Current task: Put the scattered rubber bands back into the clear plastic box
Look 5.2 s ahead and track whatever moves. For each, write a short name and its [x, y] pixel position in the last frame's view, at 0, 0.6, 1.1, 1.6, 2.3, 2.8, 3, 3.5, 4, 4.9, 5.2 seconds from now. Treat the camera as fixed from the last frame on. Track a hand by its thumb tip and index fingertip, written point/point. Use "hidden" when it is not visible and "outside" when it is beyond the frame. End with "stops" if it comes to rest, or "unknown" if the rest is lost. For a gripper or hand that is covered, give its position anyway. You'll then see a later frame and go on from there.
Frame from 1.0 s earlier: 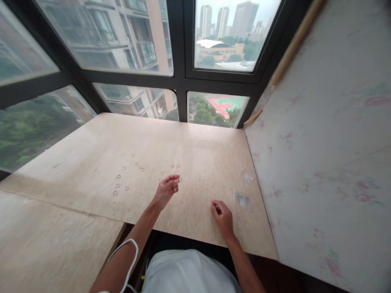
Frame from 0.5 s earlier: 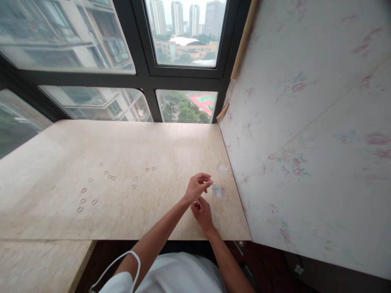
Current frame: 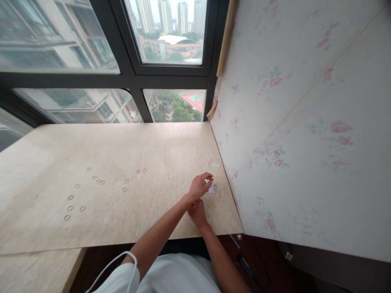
red rubber band: [138, 171] [138, 171] [138, 171] [142, 175] [150, 183] [212, 186] [216, 186] hidden hidden hidden hidden
red rubber band: [71, 197] [71, 197] [71, 197] [71, 197] [71, 197] [71, 197] [71, 197] [71, 197] [71, 197] [73, 199] [87, 195]
left hand: [211, 182]/[213, 178] [148, 204]/[151, 203] [139, 212]/[143, 211] [138, 213]/[143, 213] [139, 212]/[143, 211] [142, 210]/[145, 210] [142, 210]/[145, 209] [142, 210]/[146, 209] [78, 196]/[82, 194] [73, 200]/[70, 198] [83, 193]/[83, 190]
right hand: [188, 203]/[186, 207] [182, 205]/[180, 203] [145, 185]/[142, 179] unknown

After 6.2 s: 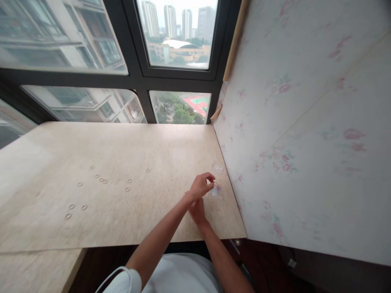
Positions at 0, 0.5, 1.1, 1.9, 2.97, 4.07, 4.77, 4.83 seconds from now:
yellowish rubber band: [104, 181] [104, 181] [104, 181] [104, 181] hidden [183, 192] [213, 195] [212, 195]
left hand: [213, 184]/[214, 181] [217, 185]/[218, 182] [168, 188]/[180, 190] [118, 216]/[124, 213] [134, 221]/[137, 218] [135, 218]/[138, 216] stops
right hand: [188, 198]/[185, 199] [189, 197]/[187, 198] [180, 206]/[177, 202] [144, 208]/[143, 203] unknown

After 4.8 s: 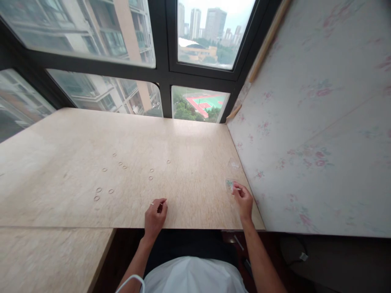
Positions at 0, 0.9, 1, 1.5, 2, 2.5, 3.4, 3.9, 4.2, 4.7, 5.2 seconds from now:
brown rubber band: [124, 167] [124, 167] [124, 167] [123, 167] [130, 166] [158, 171] [215, 181] [232, 183] [231, 181] hidden hidden
left hand: [165, 203]/[166, 201] [145, 184]/[147, 183] [133, 177]/[134, 175] [123, 169]/[124, 166] [129, 173]/[131, 169] [157, 169]/[154, 165] [215, 176]/[212, 177] [232, 184]/[234, 185] [230, 180]/[231, 184] [186, 183]/[186, 184] [153, 196]/[157, 199]
right hand: [235, 188]/[233, 185] [208, 198]/[206, 196] [208, 198]/[206, 196] [208, 198]/[207, 196] [209, 197]/[207, 197] [209, 197]/[206, 197] [211, 197]/[207, 195] [213, 200]/[210, 204] [213, 198]/[210, 201] [211, 197]/[206, 197] [184, 175]/[182, 176]

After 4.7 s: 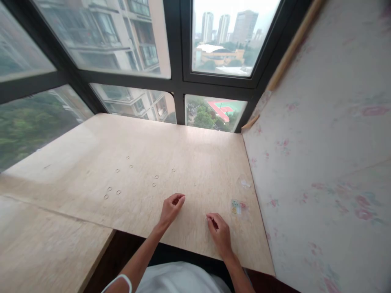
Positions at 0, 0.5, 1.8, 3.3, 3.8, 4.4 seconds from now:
tan rubber band: [131, 166] [131, 166] [133, 168] [189, 191] [234, 209] hidden
left hand: [185, 197]/[186, 198] [150, 206]/[155, 209] [149, 206]/[153, 211] [155, 206]/[158, 208] [157, 205]/[158, 207] [158, 204]/[158, 205]
right hand: [210, 218]/[205, 217] [182, 190]/[181, 190] [133, 175]/[134, 170] [189, 191]/[191, 189] [233, 210]/[234, 208] [227, 215]/[225, 211]

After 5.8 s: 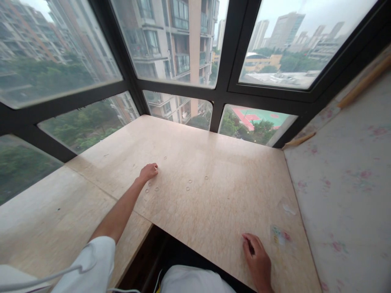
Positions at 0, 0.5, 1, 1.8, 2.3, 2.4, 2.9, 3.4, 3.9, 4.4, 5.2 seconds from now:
thin brown rubber band: [157, 167] [171, 175] [211, 187] [278, 232] hidden hidden hidden hidden hidden hidden hidden
thin tan rubber band: [165, 158] [165, 158] [165, 158] [165, 158] [165, 158] [165, 158] [165, 158] [165, 158] [167, 159] [168, 166] [193, 186]
left hand: [156, 172]/[158, 169] [172, 174]/[172, 172] [210, 186]/[210, 185] [280, 234]/[282, 238] [246, 214]/[248, 215] [232, 207]/[232, 210] [200, 207]/[203, 206] stops
right hand: [246, 241]/[243, 236] [246, 241]/[242, 236] [248, 240]/[242, 236] [250, 244]/[245, 245] [251, 242]/[244, 237] [250, 242]/[243, 238] [227, 203]/[223, 203] [167, 165]/[165, 160] [167, 165]/[167, 161] [169, 169]/[169, 169] [193, 185]/[195, 186]

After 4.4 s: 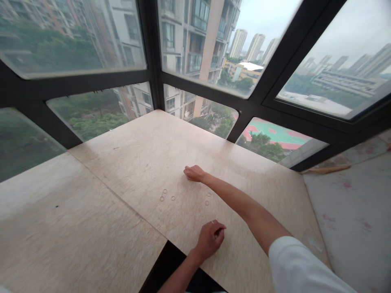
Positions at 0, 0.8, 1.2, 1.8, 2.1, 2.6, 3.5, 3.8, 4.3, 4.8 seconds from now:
thin tan rubber band: [185, 172] [219, 202] [237, 220] [263, 240] [282, 252] [324, 286] [314, 278] [313, 276] hidden hidden
left hand: [221, 231]/[225, 230] [222, 229]/[226, 229] [223, 228]/[227, 228] [226, 227]/[227, 226] [227, 226]/[227, 225] [228, 225]/[226, 222] [228, 225]/[227, 222] [228, 225]/[227, 223] [226, 225]/[227, 224] [207, 212]/[207, 209]
right hand: [186, 176]/[186, 176] [223, 203]/[222, 203] [245, 224]/[247, 223] [274, 249]/[266, 243] [295, 264]/[286, 257] outside/[322, 287] [322, 284]/[315, 281] [321, 283]/[312, 277] [312, 285]/[301, 273] [266, 271]/[258, 265]

